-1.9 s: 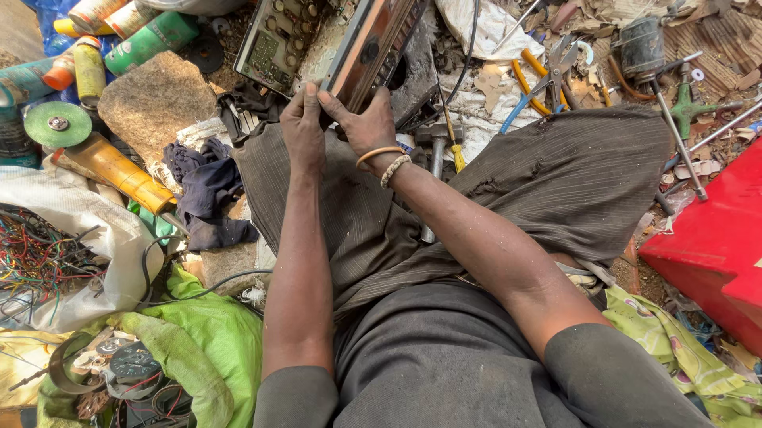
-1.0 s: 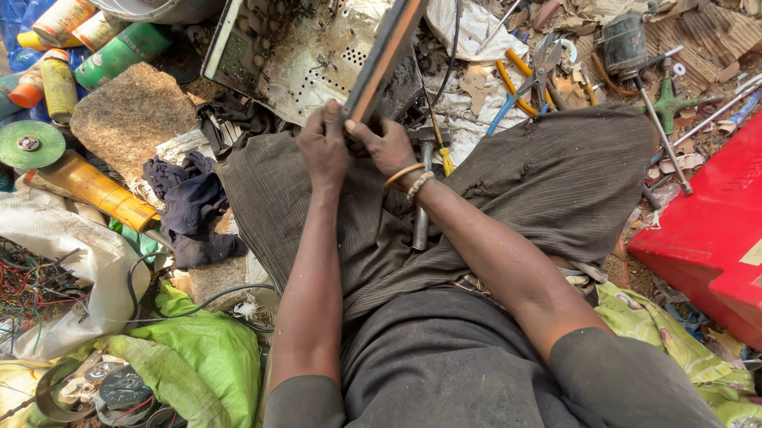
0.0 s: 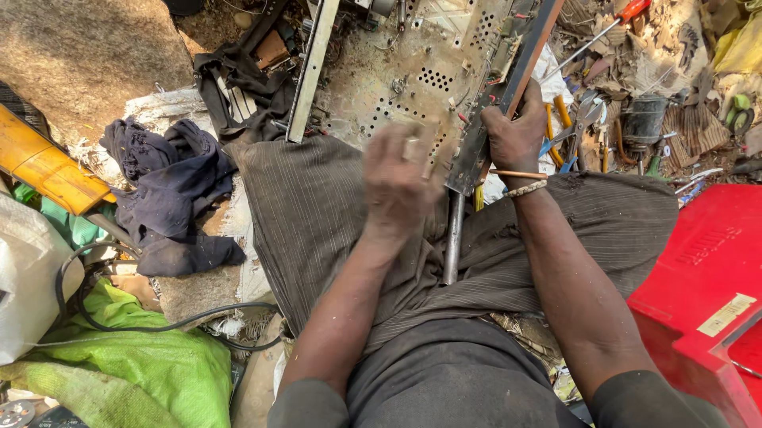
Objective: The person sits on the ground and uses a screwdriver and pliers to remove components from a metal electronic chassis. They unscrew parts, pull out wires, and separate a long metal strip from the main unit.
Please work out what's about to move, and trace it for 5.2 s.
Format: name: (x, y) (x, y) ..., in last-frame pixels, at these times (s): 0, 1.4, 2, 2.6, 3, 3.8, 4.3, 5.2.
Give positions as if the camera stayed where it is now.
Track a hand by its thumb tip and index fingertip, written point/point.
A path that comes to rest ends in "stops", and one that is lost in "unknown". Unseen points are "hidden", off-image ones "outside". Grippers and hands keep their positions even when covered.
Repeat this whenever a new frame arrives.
metal electronic chassis: (417, 77) (512, 67) (505, 67) (440, 45) (445, 48) (437, 66) (455, 78) (458, 77)
yellow-handled screwdriver: (480, 194) (480, 194) (480, 194) (480, 194) (480, 194) (567, 136) (631, 96) (577, 62)
left hand: (453, 144)/(429, 121) (523, 87)/(529, 41) (488, 78)/(501, 35) (336, 30)/(335, 7) (518, 127)/(500, 99) (510, 158)/(493, 112) (535, 165)/(527, 104) (528, 173)/(524, 120)
right hand: (489, 105)/(504, 78) (555, 119)/(523, 102) (563, 108)/(527, 96) (521, 52)/(540, 52) (617, 100)/(620, 95) (562, 160)/(566, 154) (686, 143)/(681, 119) (653, 99)/(640, 82)

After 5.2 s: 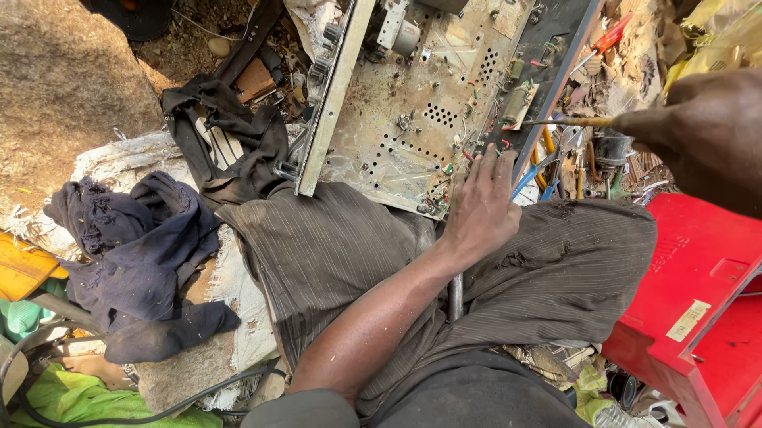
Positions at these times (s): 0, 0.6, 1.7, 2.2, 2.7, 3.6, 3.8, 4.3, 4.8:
metal electronic chassis: (435, 101) (437, 97) (441, 103) (437, 101) (448, 93) (451, 96) (451, 101) (444, 97) (451, 113)
yellow-handled screwdriver: (586, 121) (547, 99) (578, 99) hidden hidden (558, 18) (562, 43) (575, 79) (582, 33)
left hand: (506, 202)/(503, 150) (498, 194)/(499, 164) (504, 190)/(504, 167) (503, 192)/(505, 165) (512, 200)/(511, 172) (512, 201)/(514, 184) (515, 208)/(514, 181) (507, 199)/(508, 176) (513, 205)/(515, 183)
right hand: (635, 149)/(620, 129) (604, 83)/(571, 72) (719, 7)/(653, 53) outside unknown

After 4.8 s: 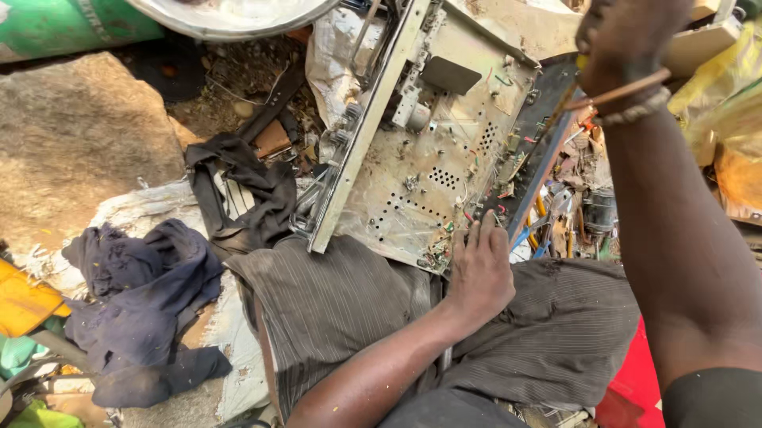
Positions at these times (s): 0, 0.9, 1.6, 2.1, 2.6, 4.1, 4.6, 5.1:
metal electronic chassis: (441, 149) (428, 132) (438, 129) (443, 132) (437, 138) (440, 125) (444, 117) (424, 121)
yellow-handled screwdriver: (567, 95) (513, 92) (551, 128) (558, 85) (589, 203) (565, 111) (573, 111) (559, 111)
small green circuit board: (510, 169) (510, 169) (510, 169) (510, 169) (510, 169) (497, 151) (508, 146) (489, 133)
left hand: (498, 242)/(500, 221) (493, 237)/(494, 215) (496, 234)/(500, 213) (502, 246)/(500, 214) (494, 146)/(505, 113) (472, 162)/(472, 137) (483, 162)/(486, 135) (489, 157)/(475, 115)
right hand: outside outside/(651, 33) (660, 74)/(626, 112) outside/(672, 33) (731, 278)/(676, 269) (541, 138)/(548, 138) (542, 138)/(545, 140) (532, 136)/(535, 138)

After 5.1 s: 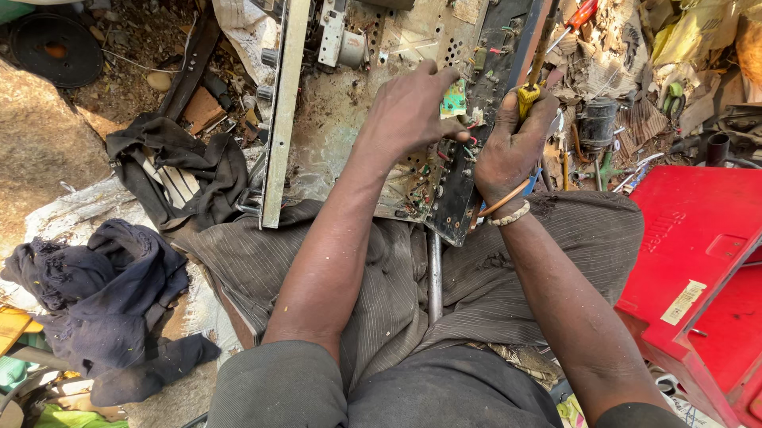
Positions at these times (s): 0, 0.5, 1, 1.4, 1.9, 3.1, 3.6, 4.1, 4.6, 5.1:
metal electronic chassis: (387, 101) (387, 105) (392, 106) (385, 105) (393, 104) (402, 109) (393, 108) (404, 107) stops
yellow-handled screwdriver: (538, 62) (540, 64) (535, 69) (531, 65) (508, 143) hidden hidden hidden hidden hidden
blue-handled snips: (536, 178) (536, 178) (536, 178) (536, 178) (536, 178) (600, 178) (535, 115) (527, 121) (520, 128) (536, 123)
small green circuit board: (454, 102) (452, 88) (451, 94) (454, 90) (478, 76) (481, 90) (476, 88) (485, 87) (520, 109) (569, 138)
left hand: (473, 125)/(452, 82) (448, 63)/(447, 104) (444, 89)/(435, 97) (442, 85)/(443, 77) (475, 79)/(463, 65) (468, 87)/(473, 72) (477, 86)/(478, 73) (483, 87)/(472, 84) (463, 16)/outside (549, 123)/(570, 60)
right hand: (512, 95)/(517, 97) (513, 94)/(518, 95) (513, 92)/(515, 96) (511, 90)/(514, 96) (514, 140)/(527, 141) (554, 229)/(561, 161) (572, 171)/(560, 97) (550, 165)/(544, 107) (557, 173)/(548, 118) (611, 130)/(580, 86)

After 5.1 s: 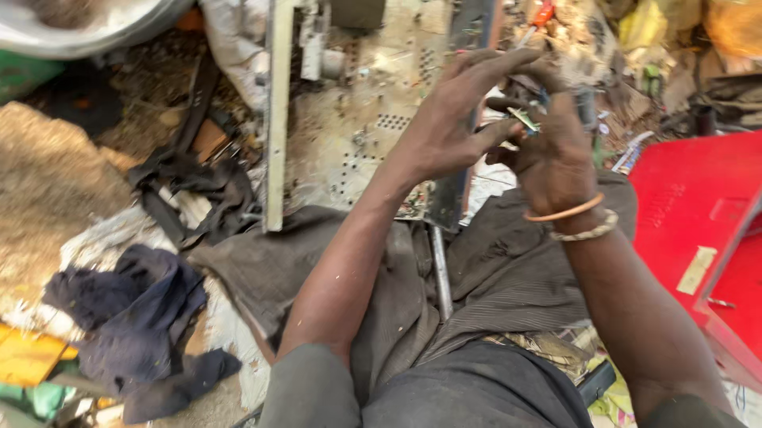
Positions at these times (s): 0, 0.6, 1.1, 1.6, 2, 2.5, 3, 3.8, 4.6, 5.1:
metal electronic chassis: (375, 107) (395, 84) (383, 111) (386, 129) (372, 123) (362, 100) (357, 66) (363, 74) (361, 127) (362, 128)
left hand: (506, 111)/(512, 55) (455, 135)/(451, 121) (456, 122)/(447, 125) (434, 112)/(430, 114) (440, 108)/(437, 110) (450, 107)/(446, 102) (409, 112)/(408, 107) (411, 117)/(413, 112) (434, 113)/(447, 127) (473, 115)/(450, 135)
right hand: (562, 108)/(532, 77) (741, 132)/outside (465, 146)/(496, 113) (473, 156)/(493, 122) (497, 142)/(462, 129) (478, 166)/(460, 143) (421, 217)/(435, 156) (450, 185)/(450, 121) (451, 174)/(457, 127) (452, 172)/(458, 134)

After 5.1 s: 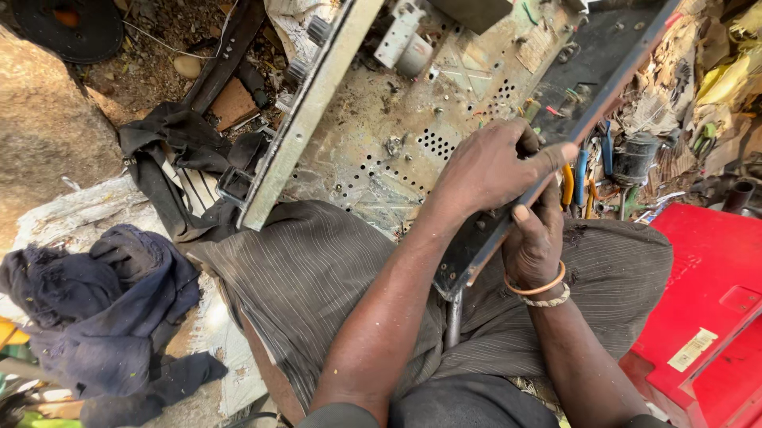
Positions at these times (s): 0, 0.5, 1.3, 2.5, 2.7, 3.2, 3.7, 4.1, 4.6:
metal electronic chassis: (435, 131) (448, 81) (487, 81) (449, 92) (413, 113) (409, 133) (400, 130) (400, 126) (373, 138)
red-handled screwdriver: (632, 65) (632, 65) (632, 65) (748, 177) (704, 247) (577, 263) (574, 252) (594, 249) (598, 249)
left hand: (569, 154)/(524, 158) (521, 175)/(518, 109) (509, 135)/(504, 114) (491, 141)/(487, 109) (477, 132)/(481, 98) (469, 124)/(515, 72) (465, 119)/(491, 80) (482, 122)/(487, 84) (469, 120)/(473, 91)
right hand: (519, 208)/(531, 157) (477, 176)/(536, 125) (566, 111)/(583, 88) (719, 181)/(744, 155) (689, 253)/(689, 219) (562, 271)/(553, 247) (557, 261)/(550, 235) (594, 246)/(569, 237) (596, 250)/(576, 229)

